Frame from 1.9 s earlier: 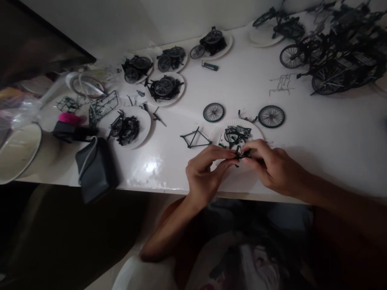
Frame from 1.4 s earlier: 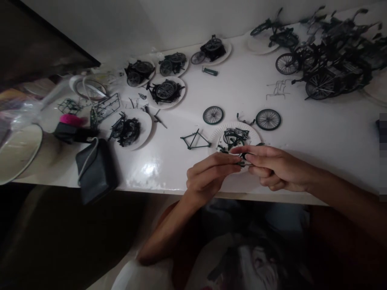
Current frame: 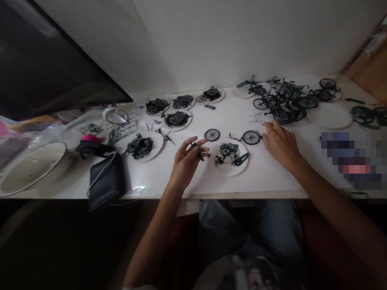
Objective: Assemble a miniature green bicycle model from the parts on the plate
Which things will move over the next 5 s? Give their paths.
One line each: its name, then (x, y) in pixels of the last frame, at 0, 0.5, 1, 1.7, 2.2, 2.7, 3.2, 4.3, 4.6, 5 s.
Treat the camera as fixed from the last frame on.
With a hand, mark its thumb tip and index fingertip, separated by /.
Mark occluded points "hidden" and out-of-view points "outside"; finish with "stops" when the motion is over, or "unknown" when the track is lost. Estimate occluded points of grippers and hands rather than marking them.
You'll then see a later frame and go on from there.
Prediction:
green triangular bicycle frame: (199, 151) (199, 151) (199, 151) (199, 151) (199, 151) (199, 151) (199, 151) (228, 130) (227, 125) (224, 129)
green bicycle front fork: (201, 153) (217, 127) (214, 135) (227, 142) (230, 141) (232, 127) (238, 127) stops
small gray screwdriver: hidden hidden hidden (244, 141) (246, 142) (249, 132) hidden (249, 134) (245, 136) (243, 139)
left hand: (200, 148)/(197, 139) (217, 121)/(220, 118) (215, 136)/(222, 130) (221, 136)/(234, 141) (230, 148)/(233, 141) (201, 148)/(199, 143) (193, 157)/(193, 153) (225, 139)/(224, 132) (223, 136)/(222, 129) (218, 137)/(221, 126)
right hand: (266, 134)/(264, 127) (237, 146)/(229, 150) (237, 147)/(235, 149) (232, 145)/(231, 142) (235, 142)/(232, 142) (240, 134)/(243, 134) (247, 126)/(248, 124) (241, 134)/(238, 136) (240, 136)/(235, 137) (237, 142)/(233, 141)

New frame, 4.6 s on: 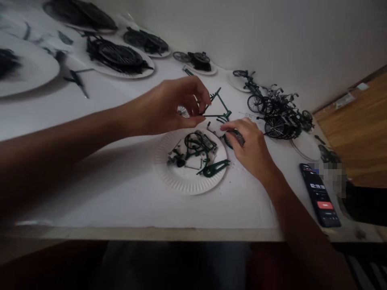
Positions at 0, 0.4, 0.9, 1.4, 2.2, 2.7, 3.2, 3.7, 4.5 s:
green triangular bicycle frame: (216, 107) (207, 113) (211, 114) (220, 104) (224, 120) (225, 123) (219, 125) (226, 141) (229, 145)
small black bicycle part: hidden (182, 164) (182, 164) (182, 164) (182, 164) (180, 163) (199, 137) (197, 101) (205, 119)
left hand: (205, 123)/(207, 109) (194, 121)/(207, 105) (200, 112)/(207, 111) (217, 118)/(208, 107) (213, 137)/(218, 136) (185, 170)/(186, 169) (198, 140)/(200, 138) (205, 113)/(209, 97) (216, 130)/(209, 122)
right hand: (229, 133)/(220, 133) (220, 141)/(216, 137) (224, 139)/(219, 136) (230, 127)/(235, 104) (229, 126)/(211, 117) (225, 126)/(219, 132) (222, 131)/(220, 133) (218, 144)/(213, 150) (211, 153)/(208, 155)

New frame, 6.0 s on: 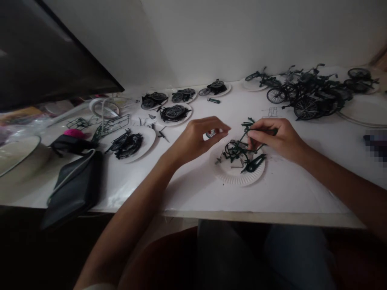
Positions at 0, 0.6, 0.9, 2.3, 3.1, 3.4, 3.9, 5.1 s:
green triangular bicycle frame: (253, 136) (254, 125) (255, 123) (257, 120) (256, 121) (254, 121) (253, 123) (256, 120)
curved dark green mudguard: hidden (236, 151) (235, 149) (198, 133) (200, 141) (199, 139) (198, 139) (202, 130)
left hand: (230, 137)/(234, 132) (237, 150)/(244, 148) (233, 148)/(239, 146) (196, 124)/(200, 127) (198, 133)/(196, 134) (202, 149)/(199, 136) (201, 149)/(202, 137) (204, 143)/(204, 126)
right hand: (247, 134)/(248, 138) (254, 122)/(258, 102) (255, 123)/(258, 101) (256, 123)/(257, 108) stops

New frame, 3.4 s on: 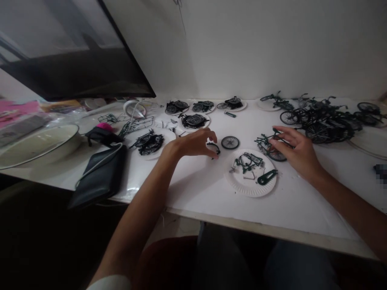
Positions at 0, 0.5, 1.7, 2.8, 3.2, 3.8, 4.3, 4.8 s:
curved dark green mudguard: (216, 148) (215, 149) (220, 141) (221, 148) hidden hidden hidden hidden
curved green mudguard with stays: hidden hidden (241, 160) (241, 160) (242, 161) (225, 147) (218, 150) (218, 150)
left hand: (218, 157)/(216, 146) (217, 158)/(218, 147) (221, 153)/(221, 138) (234, 158)/(233, 150) (245, 168)/(242, 170) (236, 150)/(238, 149) (215, 140)/(219, 139) (213, 145)/(214, 147)

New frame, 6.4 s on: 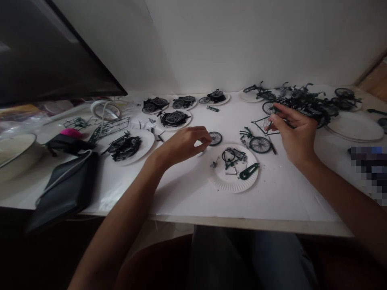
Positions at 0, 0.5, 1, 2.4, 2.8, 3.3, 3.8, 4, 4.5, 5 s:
green triangular bicycle frame: (264, 124) (265, 126) (259, 128) (258, 130) (257, 130) (256, 130) (256, 130) (256, 130) (266, 135) (277, 157)
thin green V-shaped stay: (230, 162) (230, 162) (227, 161) (227, 153) (229, 148) (222, 136) (217, 135) (217, 136) (217, 138) (216, 139)
left hand: (207, 144)/(210, 145) (230, 170)/(225, 167) (225, 162)/(219, 164) (223, 147)/(224, 150) (222, 146)/(221, 147) (215, 141)/(215, 142) (209, 138)/(209, 142) (208, 138)/(209, 143) stops
right hand: (271, 116)/(271, 104) (269, 117)/(269, 106) (264, 120)/(264, 109) (262, 123)/(262, 112) (260, 125)/(260, 113) (258, 127)/(259, 116) (257, 128)/(258, 118) (257, 128)/(258, 118) (262, 131)/(259, 123) (269, 146)/(269, 146)

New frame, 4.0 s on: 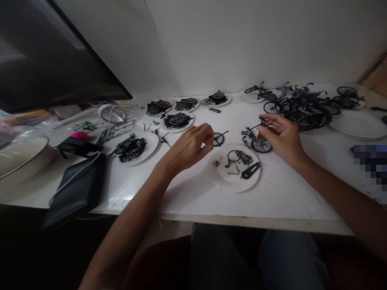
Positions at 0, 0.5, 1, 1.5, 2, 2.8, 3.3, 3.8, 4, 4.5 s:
green triangular bicycle frame: (258, 130) (267, 135) (278, 156) (278, 156) (278, 156) (278, 156) (278, 156) hidden hidden hidden
small gray screwdriver: (274, 147) (274, 147) hidden hidden hidden hidden hidden (266, 150) (268, 146) (258, 164)
thin green V-shaped stay: (220, 136) (219, 138) (219, 139) (218, 144) (218, 145) (217, 149) (216, 148) (221, 145) (223, 141) (226, 140)
green teardrop chain guard: (250, 171) (250, 171) (250, 171) (250, 171) (250, 171) (257, 168) (244, 157) (237, 167) stops
left hand: (211, 139)/(211, 143) (210, 140)/(210, 145) (210, 140)/(210, 145) (210, 142)/(210, 146) (212, 144)/(213, 147) (212, 142)/(206, 150) (214, 139)/(207, 149) (220, 136)/(216, 145) (219, 138)/(220, 139) (221, 141)/(221, 139)
right hand: (258, 128)/(259, 118) (263, 131)/(260, 123) (271, 146)/(270, 146) (266, 265)/(246, 281) unknown

